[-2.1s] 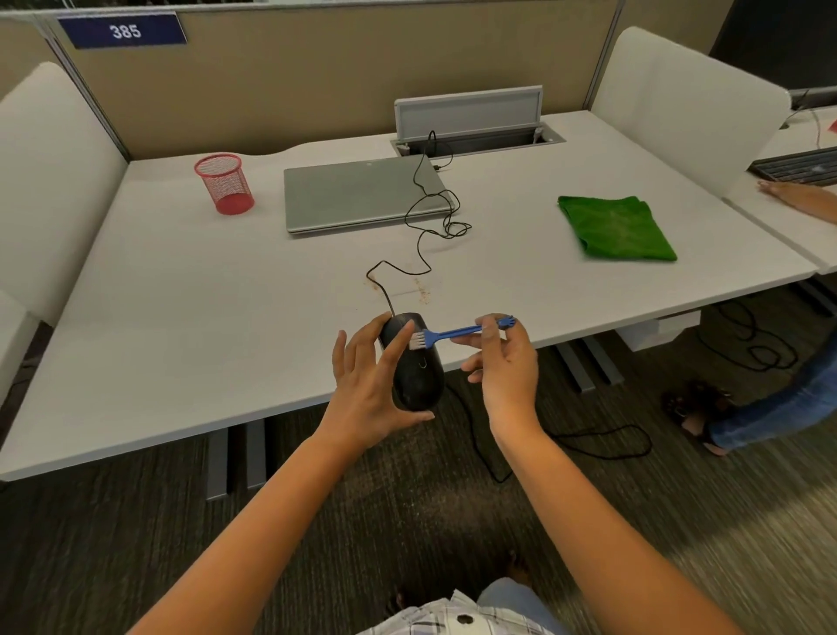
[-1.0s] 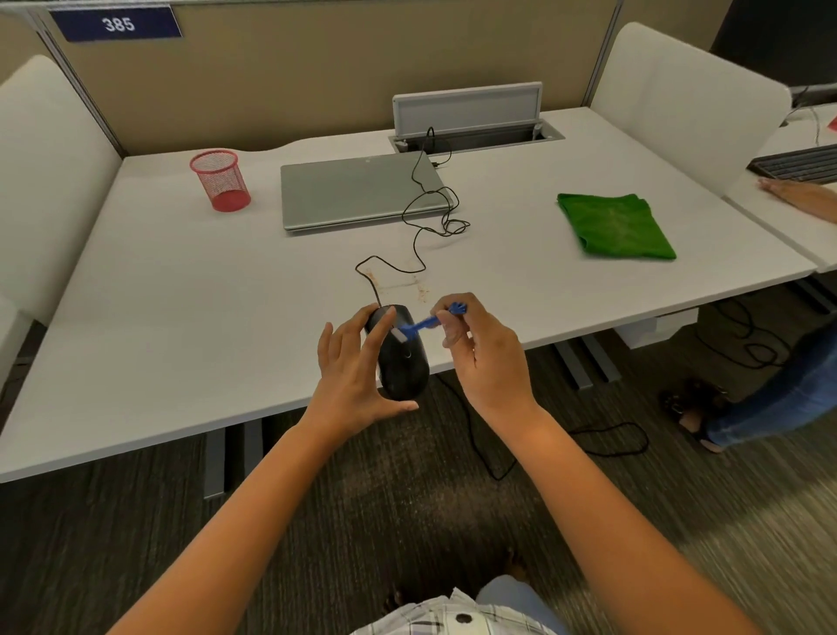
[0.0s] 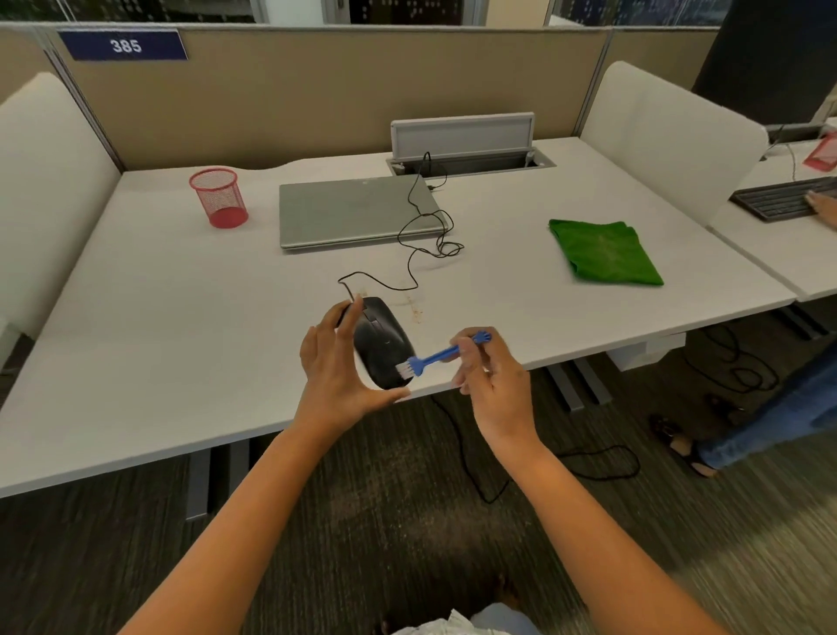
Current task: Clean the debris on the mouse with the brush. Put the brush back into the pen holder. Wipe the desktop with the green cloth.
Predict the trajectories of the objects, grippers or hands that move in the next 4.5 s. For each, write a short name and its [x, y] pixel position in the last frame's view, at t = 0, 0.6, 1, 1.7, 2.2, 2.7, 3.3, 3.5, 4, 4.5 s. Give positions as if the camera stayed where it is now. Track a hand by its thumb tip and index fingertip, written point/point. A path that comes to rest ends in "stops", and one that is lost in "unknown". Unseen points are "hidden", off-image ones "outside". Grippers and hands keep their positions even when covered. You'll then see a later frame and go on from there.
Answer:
black wired mouse: [381, 343] [326, 280] [301, 263] [306, 288] [297, 295] stops
small blue brush: [443, 355] [465, 309] [437, 273] [403, 275] [372, 268] [294, 213] [230, 193] [223, 199] stops
left hand: [411, 389]/[360, 294] [355, 322]/[306, 234] [327, 293]/[275, 228] [324, 314]/[288, 262] [305, 307]/[280, 266] [260, 298]/[234, 282] [257, 298]/[236, 280] [257, 298]/[235, 279] [272, 289]/[243, 264] [344, 283]/[327, 253]
right hand: [463, 337]/[454, 342] [486, 297]/[476, 295] [450, 256]/[443, 259] [411, 256]/[405, 258] [378, 248]/[371, 249] [296, 193]/[294, 197] [227, 165]/[230, 177] [237, 182]/[243, 183] [311, 250]/[314, 226] [390, 269]/[398, 242]

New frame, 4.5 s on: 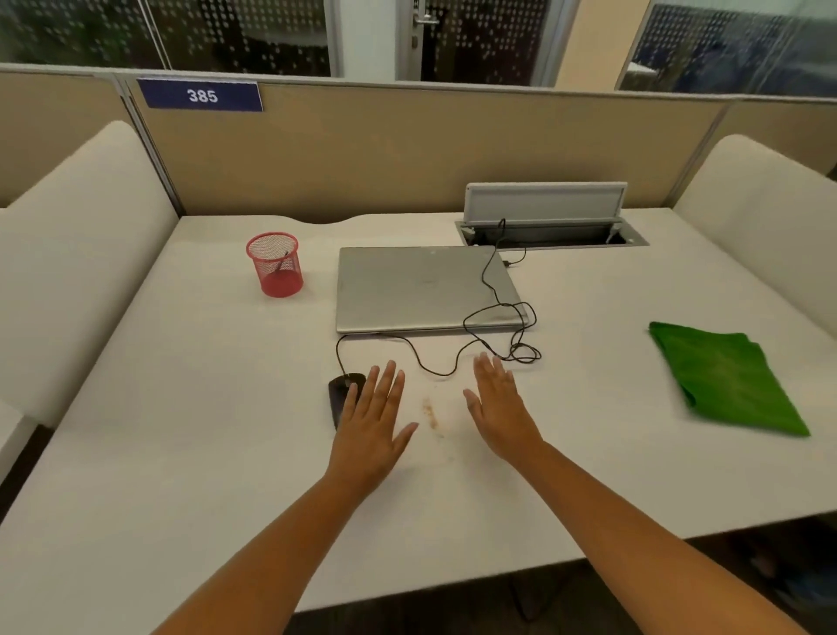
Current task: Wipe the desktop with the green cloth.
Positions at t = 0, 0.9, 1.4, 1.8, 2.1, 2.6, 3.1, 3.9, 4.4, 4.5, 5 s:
green cloth: [702, 367] [702, 367] [690, 385] [574, 428] [515, 447] [473, 452] [463, 440] [462, 412] [528, 407] [541, 410] [643, 411]
left hand: [416, 418]/[397, 371] [558, 442]/[534, 392] [549, 426]/[520, 385] [466, 456]/[419, 414] [401, 480]/[372, 439] [392, 471]/[376, 430] [420, 481]/[395, 440] [424, 486]/[394, 437] [430, 479]/[403, 433] [441, 471]/[413, 427] [491, 444]/[456, 403]
right hand: [468, 390]/[480, 354] [640, 407]/[658, 373] [691, 393]/[695, 368] [563, 432]/[567, 407] [483, 436]/[491, 413] [455, 520]/[421, 497] [423, 499]/[397, 450] [413, 420]/[408, 385] [485, 399]/[485, 367] [500, 399]/[498, 368] [618, 411]/[602, 382]

